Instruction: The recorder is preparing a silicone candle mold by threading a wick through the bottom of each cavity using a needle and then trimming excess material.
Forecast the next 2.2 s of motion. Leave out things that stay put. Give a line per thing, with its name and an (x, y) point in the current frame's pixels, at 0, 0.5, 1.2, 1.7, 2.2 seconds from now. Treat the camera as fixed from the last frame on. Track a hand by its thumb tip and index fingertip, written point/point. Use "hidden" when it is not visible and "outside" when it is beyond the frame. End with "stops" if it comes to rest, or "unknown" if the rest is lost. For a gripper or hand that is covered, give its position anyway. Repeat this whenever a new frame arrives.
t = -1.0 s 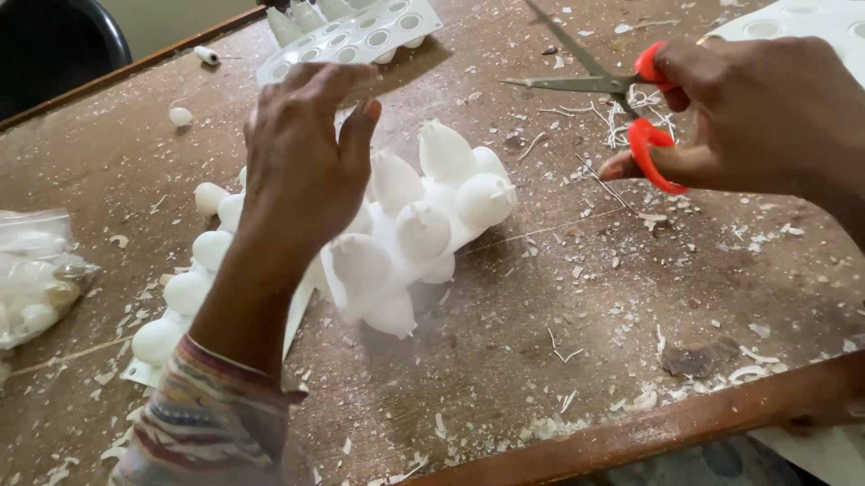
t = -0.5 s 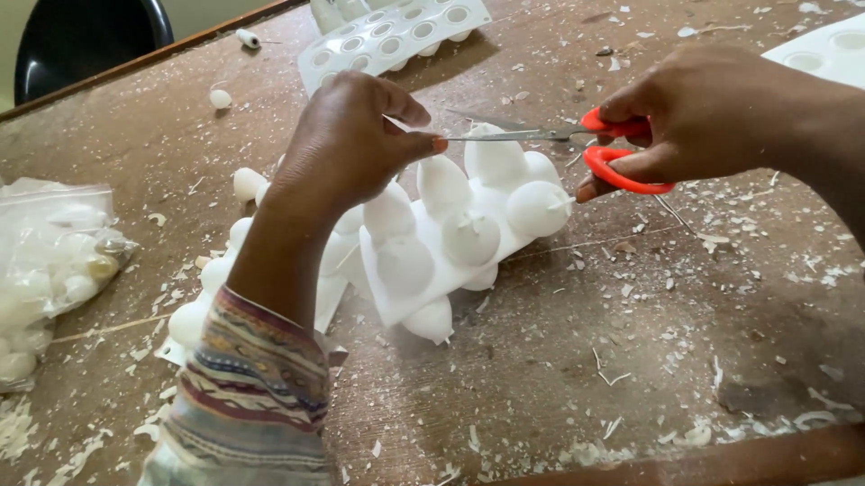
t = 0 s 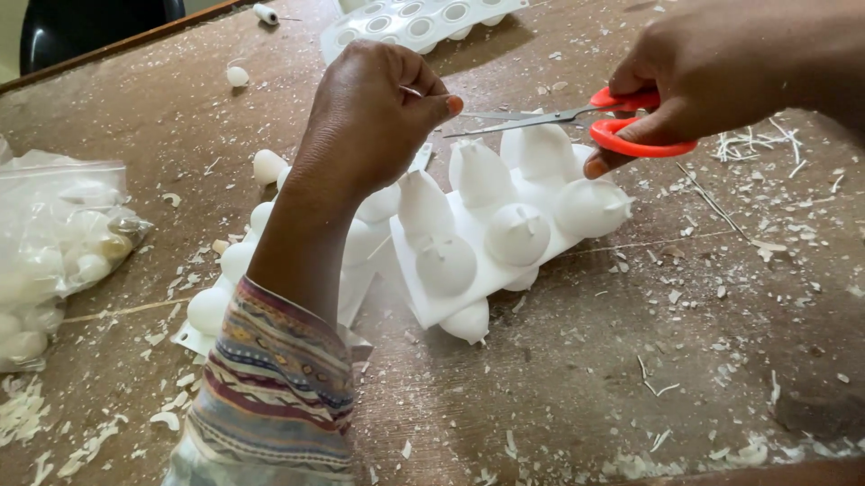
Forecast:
red-handled scissors: (568, 116) (605, 115) (548, 130) (537, 130) (537, 125)
left hand: (456, 105)/(439, 106) (469, 126)/(454, 121) (464, 117)/(449, 119) (468, 131)/(454, 130) (463, 115)/(442, 122)
right hand: (614, 145)/(650, 128) (647, 151)/(699, 130) (584, 168)/(622, 148) (573, 155)/(614, 140) (575, 145)/(598, 132)

